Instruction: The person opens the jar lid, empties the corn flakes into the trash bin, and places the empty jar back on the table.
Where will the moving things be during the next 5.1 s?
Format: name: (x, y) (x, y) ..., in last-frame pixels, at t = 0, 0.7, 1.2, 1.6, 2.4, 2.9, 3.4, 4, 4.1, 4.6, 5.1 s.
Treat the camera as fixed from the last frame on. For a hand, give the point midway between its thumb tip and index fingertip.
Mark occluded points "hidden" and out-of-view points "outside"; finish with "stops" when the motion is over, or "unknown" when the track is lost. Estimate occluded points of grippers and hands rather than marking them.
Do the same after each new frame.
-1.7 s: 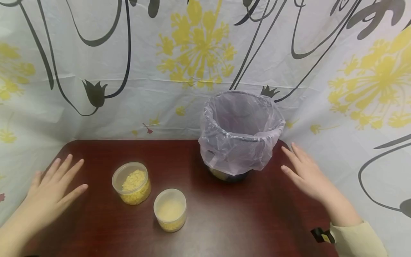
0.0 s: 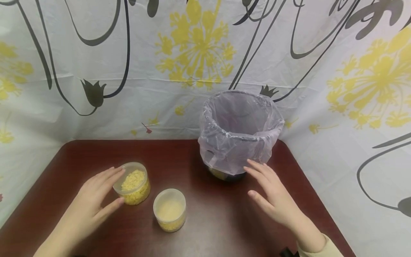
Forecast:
small clear plastic jar of corn flakes: (171, 213) (171, 213) (171, 213) (171, 213) (171, 213) (171, 214) (171, 214) (174, 214) (175, 215) (185, 216) (193, 217)
round translucent jar lid: (170, 205) (170, 205) (170, 205) (170, 205) (170, 205) (169, 206) (170, 205) (173, 206) (175, 207) (184, 209) (193, 209)
left hand: (130, 185) (148, 190) (159, 190) (167, 193) (180, 203) (179, 206) (180, 208) (182, 208) (184, 208) (193, 211) (202, 213)
right hand: (250, 180) (224, 192) (209, 200) (200, 205) (186, 210) (181, 211) (180, 210) (183, 211) (184, 211) (193, 213) (200, 213)

